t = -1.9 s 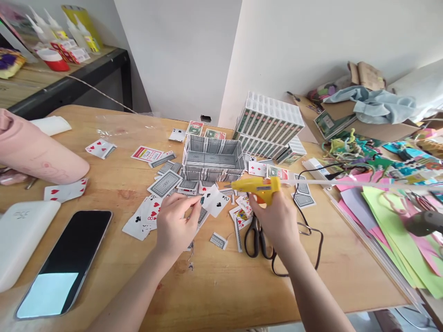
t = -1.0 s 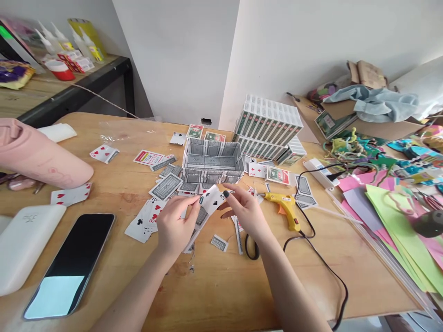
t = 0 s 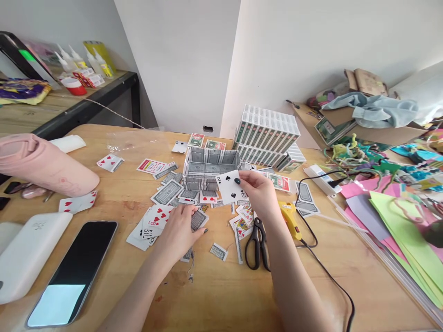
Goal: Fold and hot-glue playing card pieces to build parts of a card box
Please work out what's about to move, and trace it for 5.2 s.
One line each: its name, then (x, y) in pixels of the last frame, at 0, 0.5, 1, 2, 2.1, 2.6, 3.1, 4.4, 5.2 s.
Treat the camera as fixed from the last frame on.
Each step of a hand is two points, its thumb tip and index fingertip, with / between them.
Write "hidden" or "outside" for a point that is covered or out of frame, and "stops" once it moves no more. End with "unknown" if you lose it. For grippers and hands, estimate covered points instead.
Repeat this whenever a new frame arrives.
two of spades card piece: (231, 187) (243, 178) (256, 179) (255, 181) (255, 182) (255, 187) (250, 190) (248, 205) (253, 209)
folded playing card strip: (197, 220) (202, 202) (224, 174) (224, 173) (224, 173) (229, 174) (227, 176) (229, 188) (233, 188)
left hand: (200, 226)/(198, 212) (201, 209)/(215, 189) (221, 191)/(235, 187) (221, 189)/(235, 184) (220, 189)/(234, 184) (219, 189)/(232, 183) (221, 185)/(231, 181) (225, 187)/(235, 187) (229, 190)/(238, 193)
right hand: (237, 180)/(234, 175) (253, 175)/(249, 165) (270, 175)/(266, 163) (271, 176)/(267, 165) (270, 177)/(266, 165) (268, 178)/(265, 175) (248, 177)/(250, 175) (241, 191)/(238, 196) (243, 193)/(245, 200)

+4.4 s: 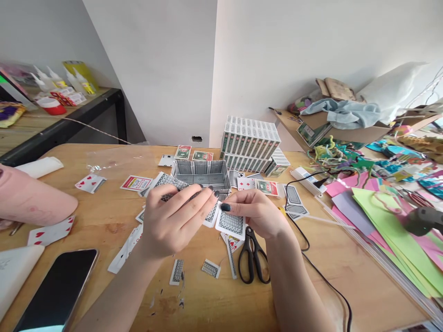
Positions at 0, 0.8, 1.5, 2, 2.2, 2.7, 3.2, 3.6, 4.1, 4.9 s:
two of spades card piece: (232, 219) (236, 223) (234, 212) (232, 205) (238, 201) (236, 206) (243, 202) (242, 201) (238, 189) hidden
folded playing card strip: (209, 205) (212, 205) (197, 197) (197, 194) (200, 197) (204, 205) (208, 202) (208, 202) (207, 186) (200, 185)
left hand: (207, 203)/(217, 202) (211, 206)/(220, 209) (186, 190)/(174, 153) (181, 188)/(174, 178) (185, 194)/(177, 188) (195, 205)/(196, 204) (196, 198)/(194, 198) (199, 196)/(192, 196) (190, 186)/(187, 179) (176, 189)/(180, 185)
right hand: (223, 206)/(222, 210) (224, 208)/(228, 214) (237, 204)/(232, 212) (231, 200)/(227, 198) (239, 199)/(232, 203) (246, 202)/(235, 211) (240, 203)/(235, 199) (233, 198)/(231, 198) (235, 186)/(239, 178) (232, 188)/(225, 181)

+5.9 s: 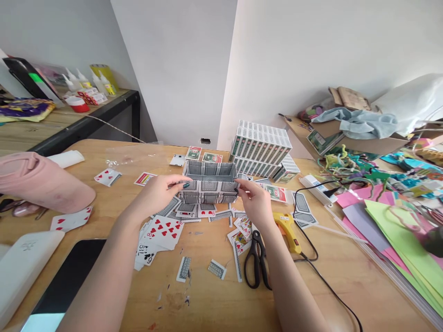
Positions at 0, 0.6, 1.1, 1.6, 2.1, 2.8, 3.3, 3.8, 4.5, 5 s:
folded playing card strip: (210, 186) (212, 179) (211, 188) (211, 194) (210, 192) (210, 191) (214, 191) (215, 192) (221, 193) (223, 192)
left hand: (185, 185)/(191, 182) (186, 174)/(184, 169) (189, 187)/(186, 188) (186, 193)/(187, 192) (186, 192)/(189, 193) (186, 191)/(189, 193) (201, 195)/(204, 192) (201, 193)/(203, 195) (216, 197)/(216, 197) (217, 198)/(216, 198)
right hand: (242, 191)/(234, 182) (246, 184)/(246, 179) (239, 191)/(237, 186) (238, 195)/(237, 193) (237, 195)/(234, 194) (237, 193)/(233, 192) (236, 193)/(232, 193) (237, 195)/(232, 196) (234, 202)/(230, 196) (249, 196)/(240, 193)

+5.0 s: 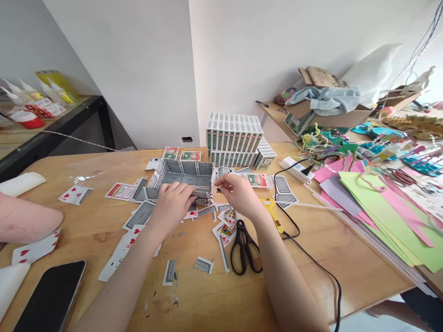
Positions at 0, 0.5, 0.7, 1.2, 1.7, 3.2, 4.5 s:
folded playing card strip: (201, 190) (201, 191) (200, 191) (194, 192) (173, 209) (176, 203) (187, 204)
left hand: (194, 197)/(194, 197) (194, 196)/(194, 198) (195, 196)/(194, 198) (188, 194)/(189, 195) (167, 213)/(174, 209) (169, 213)/(181, 191) (181, 202)/(190, 199)
right hand: (225, 189)/(216, 188) (224, 189)/(216, 190) (223, 189)/(215, 191) (211, 193)/(221, 207) (215, 213)/(206, 213) (201, 205)/(200, 207) (201, 202)/(200, 204)

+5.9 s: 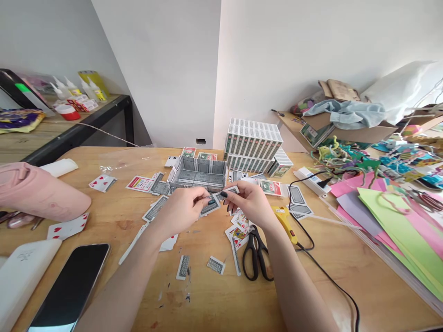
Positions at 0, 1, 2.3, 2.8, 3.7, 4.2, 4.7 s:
folded playing card strip: (213, 196) (228, 191) (203, 181) (200, 185) (197, 177) (200, 177) (203, 174)
left hand: (208, 198)/(207, 206) (223, 188)/(225, 194) (187, 183)/(188, 179) (182, 180)/(185, 182) (185, 172)/(189, 163) (181, 162)/(187, 155) (184, 169)/(190, 166)
right hand: (226, 192)/(225, 191) (247, 186)/(243, 186) (230, 185)/(226, 177) (223, 189)/(218, 185) (232, 180)/(228, 178) (233, 178)/(225, 178) (229, 180)/(227, 174)

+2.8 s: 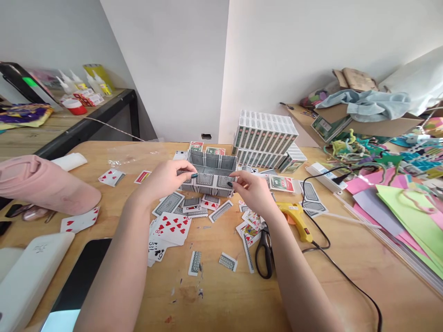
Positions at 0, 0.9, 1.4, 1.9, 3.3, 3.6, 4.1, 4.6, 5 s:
folded playing card strip: (211, 180) (209, 171) (212, 171) (215, 168) (209, 181) (212, 181) stops
left hand: (193, 175)/(195, 176) (199, 165)/(202, 156) (193, 155)/(199, 148) (197, 162)/(202, 159) (189, 177)/(200, 175) (199, 182)/(204, 179) (199, 181)/(203, 179) (197, 184)/(199, 186) (195, 184)/(200, 188)
right hand: (235, 184)/(229, 180) (245, 174)/(241, 172) (246, 173)/(237, 172) (243, 175)/(239, 169) (233, 183)/(233, 179) (233, 184)/(231, 183) (234, 183)/(230, 178) (233, 185)/(231, 184) (234, 185)/(231, 184)

